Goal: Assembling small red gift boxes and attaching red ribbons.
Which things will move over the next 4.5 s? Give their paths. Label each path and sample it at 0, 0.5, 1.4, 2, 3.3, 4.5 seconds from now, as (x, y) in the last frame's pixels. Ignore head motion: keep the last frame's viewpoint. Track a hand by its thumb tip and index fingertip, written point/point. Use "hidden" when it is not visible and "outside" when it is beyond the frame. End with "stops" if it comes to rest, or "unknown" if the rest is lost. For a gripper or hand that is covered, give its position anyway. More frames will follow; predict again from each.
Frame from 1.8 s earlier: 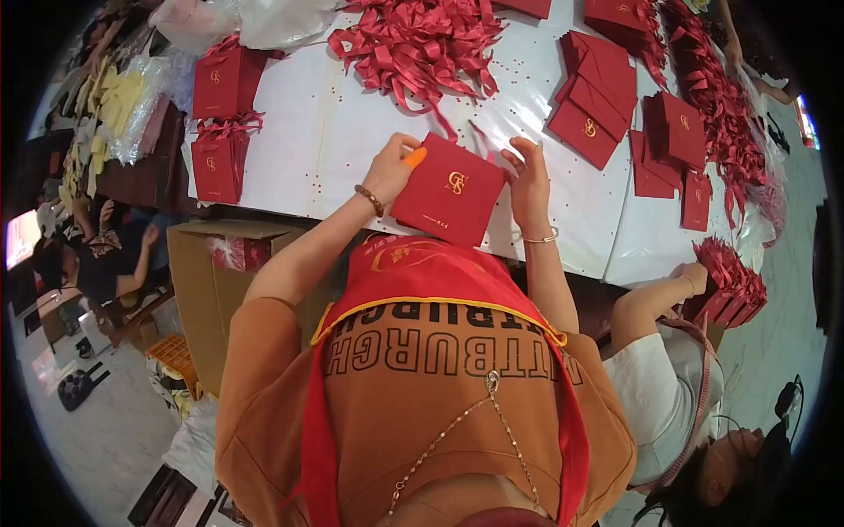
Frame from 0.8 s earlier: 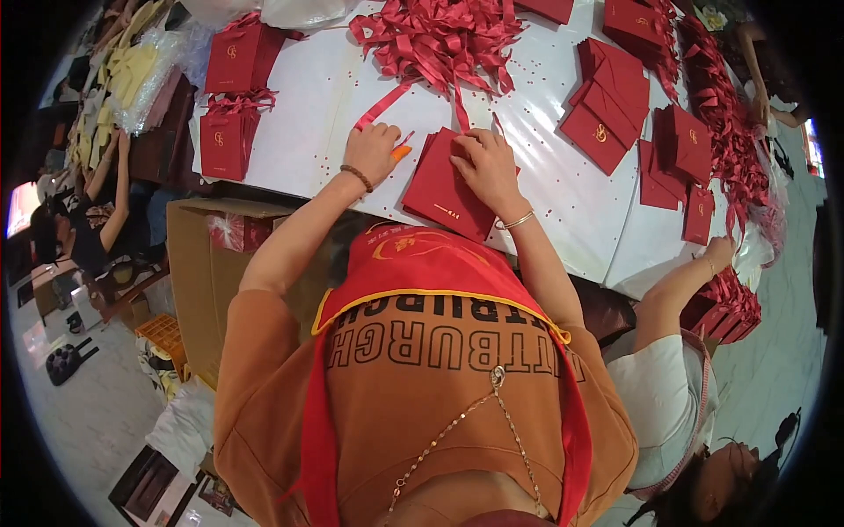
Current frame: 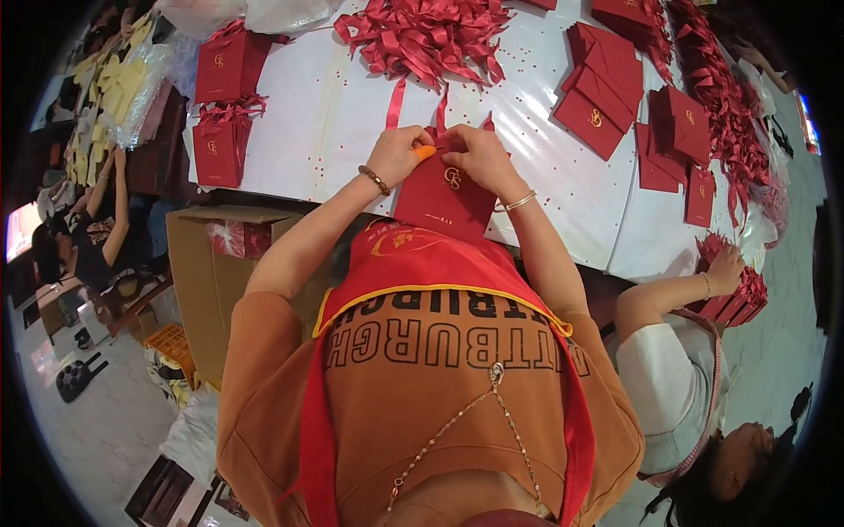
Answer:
red satin ribbon: (396, 105) (404, 108) (398, 119) (404, 165) (413, 159) (404, 136)
left hand: (428, 149)/(429, 142) (428, 149)/(433, 142) (435, 157)/(437, 148) (420, 147)/(419, 155) (435, 139)/(440, 140) (445, 155)/(447, 151)
right hand: (445, 158)/(447, 137) (446, 160)/(448, 141) (441, 162)/(440, 146) (427, 172)/(435, 155) (464, 162)/(472, 142) (466, 168)/(468, 154)

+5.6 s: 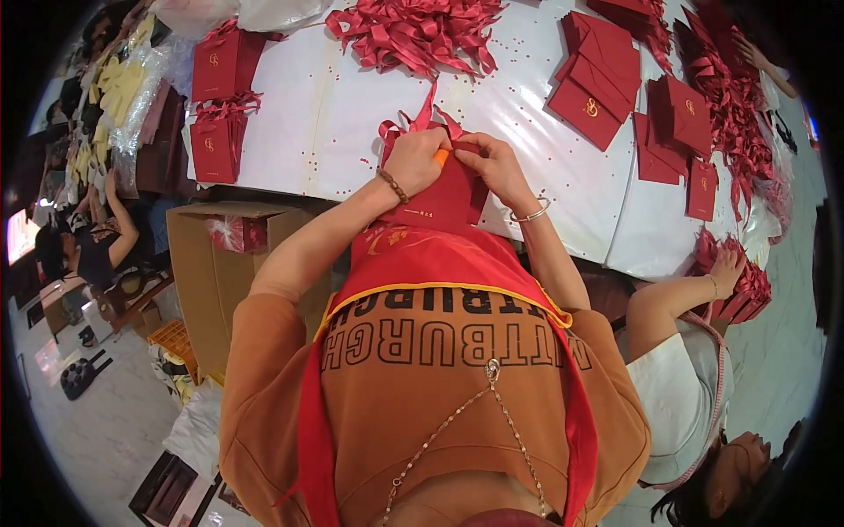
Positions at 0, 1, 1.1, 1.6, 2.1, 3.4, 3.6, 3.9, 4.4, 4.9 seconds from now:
red paper gift bag with gold logo: (437, 191) (435, 188) (436, 188) (436, 188) (432, 171) (427, 181) (426, 182) (428, 183) (431, 186) (425, 188)
red satin ribbon: (397, 128) (401, 126) (402, 126) (403, 127) (405, 148) (401, 196) (407, 194) (408, 190) (419, 174) (406, 192)
left hand: (441, 151)/(446, 146) (447, 149)/(455, 132) (445, 152)/(452, 134) (452, 154)/(454, 139) (434, 213)/(459, 185) (447, 145)/(443, 154) (443, 148)/(439, 157) (448, 145)/(441, 152) (415, 159)/(408, 146) (399, 130)/(393, 118)
right hand: (460, 154)/(455, 144) (462, 154)/(461, 146) (462, 156)/(461, 148) (462, 158)/(462, 148) (466, 148)/(466, 137) (441, 169)/(457, 150) (436, 168)/(456, 151) (442, 162)/(456, 150) (454, 158)/(460, 153) (448, 165)/(455, 158)

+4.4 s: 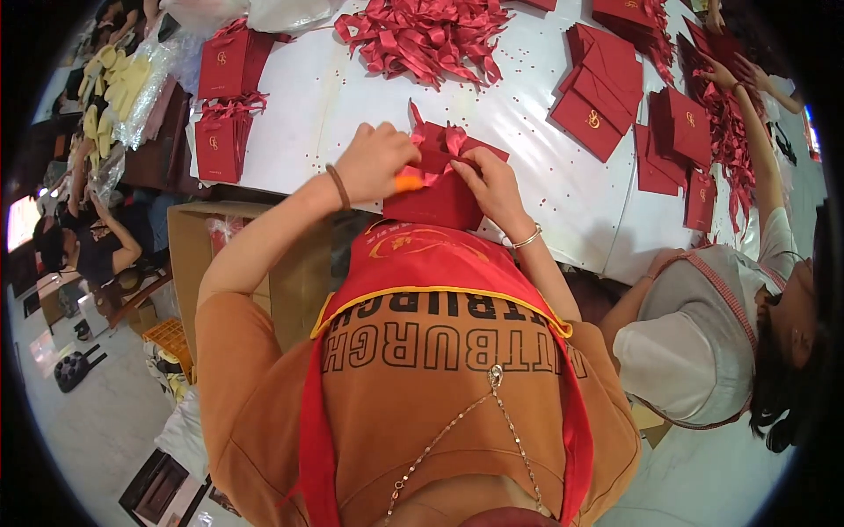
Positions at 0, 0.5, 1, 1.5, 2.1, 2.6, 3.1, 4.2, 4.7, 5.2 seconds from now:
red paper gift bag with gold logo: (434, 192) (425, 197) (430, 192) (429, 189) (421, 150) (317, 163) (208, 153) (218, 150) (222, 158) (236, 148)
red satin ribbon: (422, 180) (409, 197) (412, 194) (407, 196) (442, 122) (348, 118) (223, 126) (233, 126) (238, 132) hidden
stack of red gift bags with ribbon handles: (224, 145) (224, 145) (224, 145) (224, 145) (224, 145) (224, 145) (224, 145) (224, 145) (235, 152) (248, 132)
left hand: (418, 165)/(412, 153) (404, 137)/(398, 124) (408, 125)/(415, 113) (439, 131)/(435, 139) (392, 90)/(396, 81) (324, 159)/(314, 123) (213, 151)/(205, 132) (221, 149)/(220, 136) (227, 158)/(227, 136) (247, 144)/(244, 116)
right hand: (457, 165)/(463, 161) (451, 172)/(458, 166) (453, 170)/(461, 165) (450, 173)/(455, 150) (455, 157)/(465, 130) (387, 123)/(397, 106) (284, 169)/(285, 166) (276, 106)/(283, 98) (275, 134)/(274, 118) (297, 58)/(320, 18)

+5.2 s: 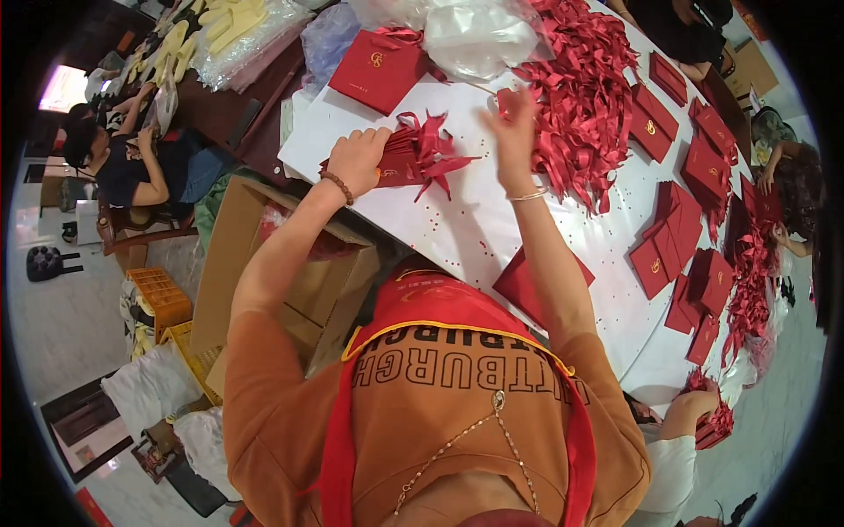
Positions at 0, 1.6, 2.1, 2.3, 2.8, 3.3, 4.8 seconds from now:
red paper gift bag with gold logo: (389, 175) (334, 158) (328, 147) stops
stack of red gift bags with ribbon handles: (393, 159) (340, 153) (335, 144) stops
left hand: (373, 165)/(384, 136) (330, 149)/(325, 133) (321, 146)/(318, 124) (314, 144)/(301, 112) (464, 129)/(471, 110) (563, 228)/(564, 207) (511, 192)/(512, 179)
right hand: (476, 118)/(507, 90) (558, 467)/(590, 448) unknown

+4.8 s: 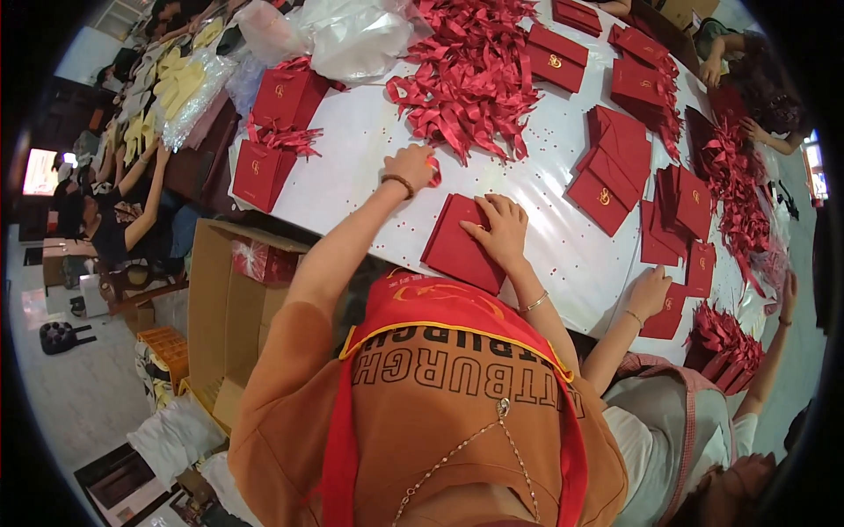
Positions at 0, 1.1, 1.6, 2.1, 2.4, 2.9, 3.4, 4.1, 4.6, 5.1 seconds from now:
red satin ribbon: (434, 174) (373, 186) (380, 127) (416, 178) (416, 176) (416, 179) (414, 179) (420, 236) (409, 208) (420, 222)
left hand: (426, 168)/(428, 157) (380, 149)/(380, 147) (425, 159)/(430, 155) (459, 215)/(464, 212) (462, 211)/(463, 210) (459, 212)/(462, 206) (455, 203)/(453, 195) (447, 215)/(441, 219) (418, 149)/(412, 149) (449, 180)/(446, 177)
right hand: (467, 225)/(481, 201) (468, 227)/(483, 204) (466, 226)/(478, 203) (475, 224)/(478, 210) (475, 222)/(475, 207) (468, 227)/(465, 208) (469, 224)/(476, 209) (456, 229)/(457, 216) (458, 220)/(465, 210) (457, 221)/(464, 208)

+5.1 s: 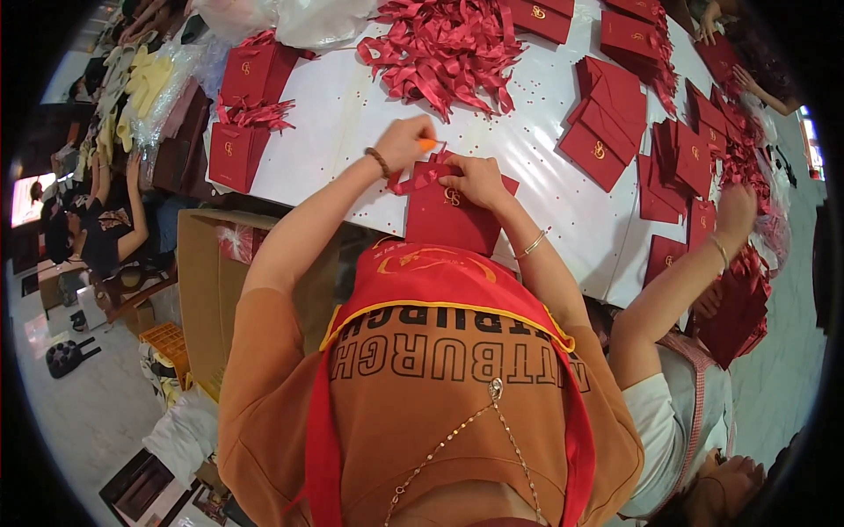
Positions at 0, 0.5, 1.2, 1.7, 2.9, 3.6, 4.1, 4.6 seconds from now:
red paper gift bag with gold logo: (452, 208) (444, 199) (445, 208) (445, 210) (433, 210) (433, 210) (419, 205) (406, 184)
red satin ribbon: (401, 186) (414, 181) (397, 191) (396, 199) (408, 215) (416, 209) (415, 178) (444, 153)
left hand: (428, 139)/(425, 137) (438, 154)/(444, 151) (456, 178)/(458, 170) (458, 181)/(460, 171) (451, 167)/(447, 169) (446, 137)/(449, 144) (405, 89)/(412, 101) (424, 175)/(429, 158)
right hand: (441, 181)/(447, 167) (471, 189)/(476, 172) (469, 187)/(472, 172) (468, 189)/(468, 177) (456, 188)/(457, 176) (456, 189)/(457, 180) (445, 192)/(447, 179) (462, 168)/(459, 159)

